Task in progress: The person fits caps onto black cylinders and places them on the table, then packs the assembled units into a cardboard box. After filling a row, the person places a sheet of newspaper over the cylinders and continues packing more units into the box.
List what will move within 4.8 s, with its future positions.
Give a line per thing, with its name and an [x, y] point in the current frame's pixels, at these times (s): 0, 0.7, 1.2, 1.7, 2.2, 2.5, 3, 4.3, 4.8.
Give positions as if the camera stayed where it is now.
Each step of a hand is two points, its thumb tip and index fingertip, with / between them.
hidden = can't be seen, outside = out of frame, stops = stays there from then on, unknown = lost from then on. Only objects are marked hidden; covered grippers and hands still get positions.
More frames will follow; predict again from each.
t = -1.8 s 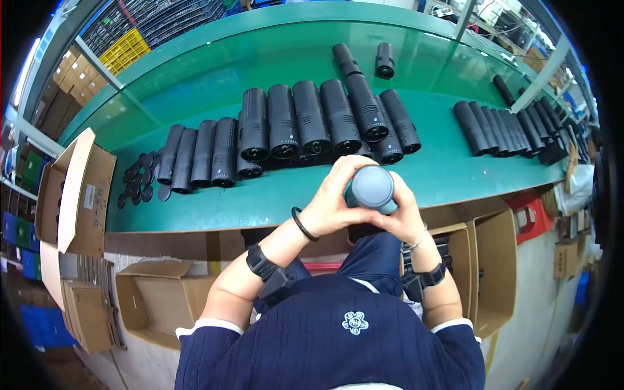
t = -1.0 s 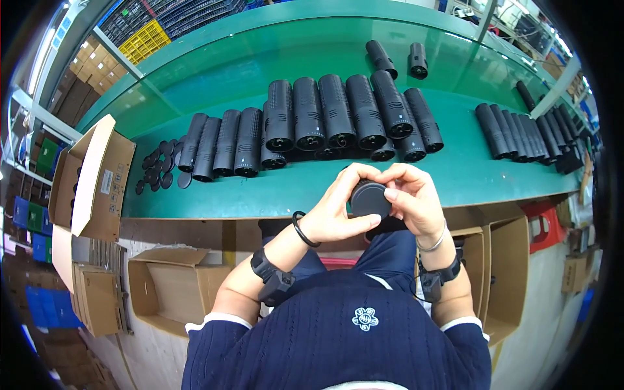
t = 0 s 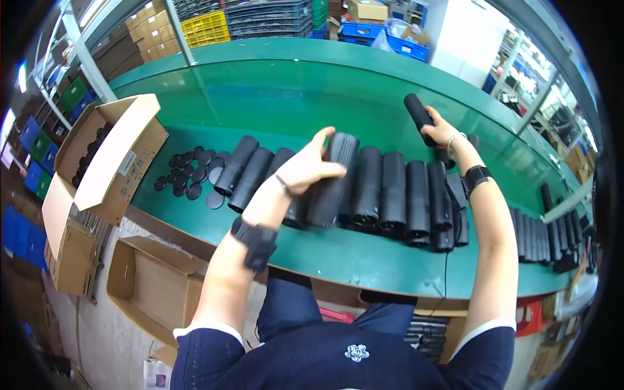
black cylinder: [420, 118] [378, 149] stops
black cylinder: [332, 180] [291, 251] [270, 268] [351, 107] [308, 136] [229, 195] stops
black cylinder: [236, 165] [236, 165] [236, 165] [250, 155] [207, 195] [203, 224] [209, 231] [196, 223] [200, 220]
round black cap: hidden hidden hidden [256, 140] [207, 192] [210, 228] [225, 226] [192, 223] [194, 220]
left hand: [345, 170]/[338, 133] [305, 269]/[307, 224] [252, 262]/[272, 227] [263, 151]/[245, 141] [217, 210]/[209, 175] [221, 241]/[205, 207] [238, 245]/[208, 212] [195, 233]/[186, 208] [209, 236]/[184, 206]
right hand: [422, 128]/[426, 104] [334, 222]/[331, 219] [313, 283]/[307, 228] [354, 108]/[353, 91] [321, 120]/[320, 106] [215, 215]/[208, 206] [228, 213]/[220, 204] [200, 228]/[186, 206] [199, 245]/[182, 203]

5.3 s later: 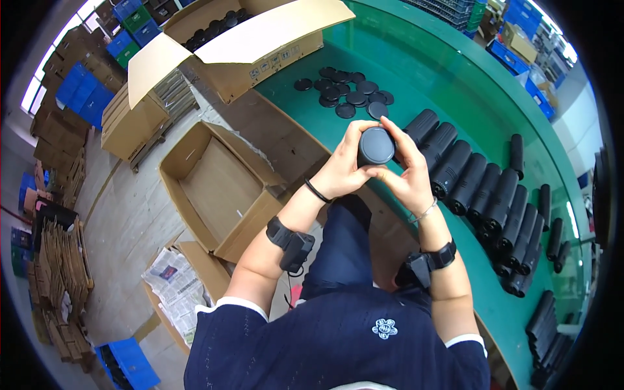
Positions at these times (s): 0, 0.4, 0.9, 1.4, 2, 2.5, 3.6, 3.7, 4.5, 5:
black cylinder: [375, 148] [374, 142] [383, 132] [395, 136] [369, 143] [371, 149] [310, 124] [309, 126] [370, 163] [385, 143]
round black cap: [377, 145] [376, 139] [382, 126] [393, 131] [404, 138] [409, 147] [387, 106] stops
round black cap: [345, 110] [345, 110] [345, 110] [345, 110] [345, 110] [345, 110] [345, 107] [345, 108] [388, 126] [438, 138]
left hand: [379, 165]/[376, 122] [379, 160]/[372, 116] [385, 148]/[379, 110] [393, 148]/[387, 113] [396, 157]/[395, 125] [408, 166]/[403, 135] [318, 125]/[299, 102] [316, 123]/[298, 100] [380, 173]/[381, 131] [398, 166]/[392, 125]
right hand: [370, 171]/[384, 123] [367, 163]/[375, 113] [374, 148]/[385, 105] [382, 151]/[394, 111] [406, 153]/[401, 119] [414, 158]/[410, 131] [351, 121]/[348, 101] [352, 122]/[348, 100] [402, 143]/[388, 103] [462, 141]/[434, 112]

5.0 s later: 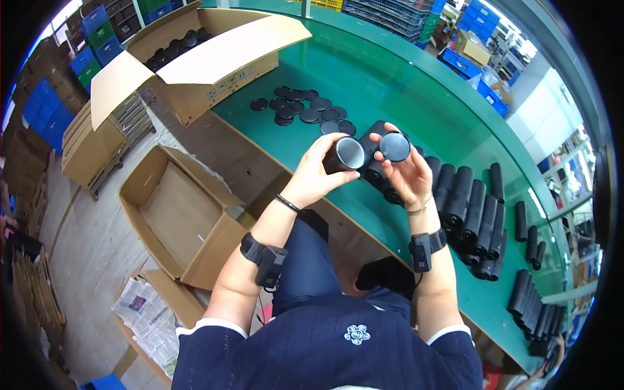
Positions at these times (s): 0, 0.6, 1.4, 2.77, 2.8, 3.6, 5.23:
black cylinder: [343, 157] [336, 171] [334, 175] [344, 167] [346, 167] [352, 162] [488, 154]
round black cap: [394, 147] [374, 166] [373, 170] [342, 168] [342, 166] [341, 166] [483, 144]
left hand: [357, 177]/[349, 139] [382, 189]/[364, 149] [379, 184]/[367, 154] [361, 177]/[349, 138] [360, 177]/[348, 137] [354, 173]/[342, 134] unknown
right hand: [417, 147]/[388, 124] [382, 185]/[371, 150] [385, 189]/[373, 157] [354, 159]/[346, 152] [353, 159]/[345, 152] [357, 150]/[344, 148] [480, 167]/[493, 162]

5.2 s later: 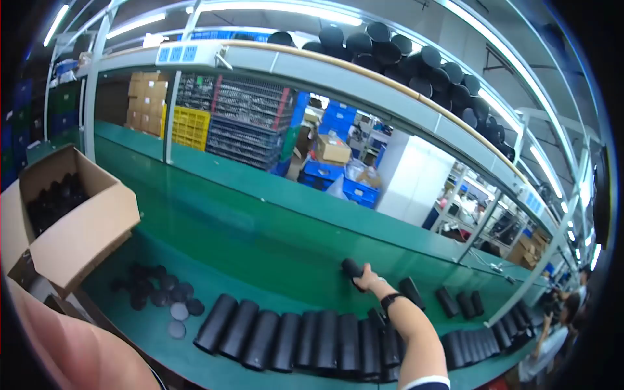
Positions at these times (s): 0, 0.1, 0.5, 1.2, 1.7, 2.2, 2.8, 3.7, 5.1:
black cylinder: [354, 274] [362, 279] [375, 296] stops
black cylinder: [348, 343] [348, 343] [348, 343] [313, 376] outside outside [308, 272] [348, 294] [348, 294]
black cylinder: [215, 323] [215, 323] [215, 323] [215, 323] [215, 323] [215, 323] [206, 331] [208, 373] [266, 251]
black cylinder: [239, 329] [239, 329] [239, 329] [239, 329] [239, 329] [239, 329] [239, 329] [239, 329] [219, 335]
right hand: [353, 284]/[367, 270] [357, 287]/[370, 272] [329, 309]/[331, 305] [331, 331]/[326, 327] outside/[268, 382] outside/[272, 376] [303, 276]/[311, 258] [218, 368]/[214, 361] [267, 284]/[282, 247]

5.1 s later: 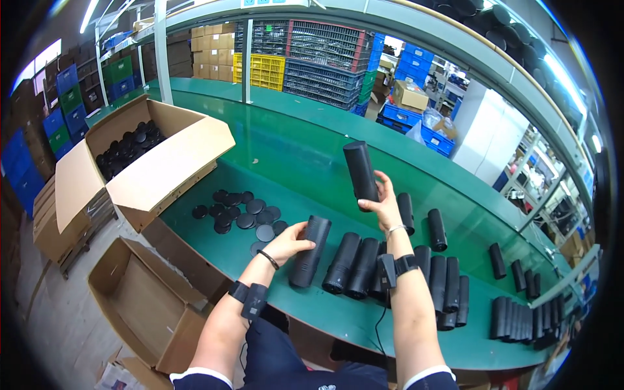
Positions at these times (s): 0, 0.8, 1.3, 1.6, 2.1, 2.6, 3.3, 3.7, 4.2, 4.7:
black cylinder: [361, 174] [389, 206] stops
black cylinder: [310, 252] [316, 274] [308, 291] [290, 279] [299, 232] [350, 179] [367, 198] stops
black cylinder: [341, 262] [341, 262] [341, 262] [341, 262] [341, 262] [333, 261] [320, 257] [314, 289] [306, 276] [325, 284]
left hand: [314, 246]/[314, 223] [320, 291]/[315, 254] [318, 301]/[313, 277] [285, 273]/[296, 257] [239, 208]/[272, 201] [323, 254]/[322, 221] [294, 263]/[290, 231] [324, 296]/[317, 265] [298, 257]/[312, 246] [337, 301]/[330, 260]
right hand: [359, 205]/[375, 172] [324, 263]/[321, 258] [322, 288]/[323, 283] [312, 285]/[308, 277] [320, 263]/[322, 208] [341, 192]/[352, 179] [300, 243]/[292, 237] [328, 274]/[318, 266] [324, 264]/[320, 258] [343, 273]/[334, 260]

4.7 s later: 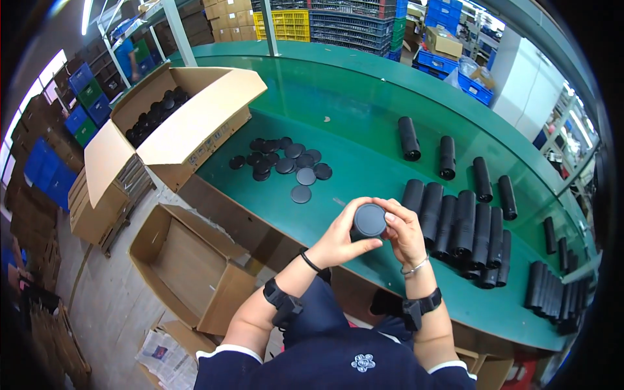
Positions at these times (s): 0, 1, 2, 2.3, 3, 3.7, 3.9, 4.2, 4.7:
black cylinder: [368, 223] [365, 113] [394, 123] stops
black cylinder: [411, 199] [411, 199] [382, 207] [387, 212] [388, 228] [351, 211] [350, 153] [347, 107] [351, 108]
left hand: [379, 244]/[371, 200] [338, 226]/[336, 215] [367, 222]/[353, 179] [369, 215]/[364, 186] [389, 246]/[381, 206] [342, 209]/[345, 178] [321, 195]/[305, 177] [324, 217]/[320, 202] [321, 216]/[319, 204]
right hand: [385, 213]/[375, 199] [359, 125]/[373, 110] [371, 178]/[372, 167] [372, 209]/[370, 190] [398, 221]/[389, 213] [360, 246]/[366, 200] [352, 181]/[369, 148] [341, 118]/[354, 107] [389, 140]/[398, 130]

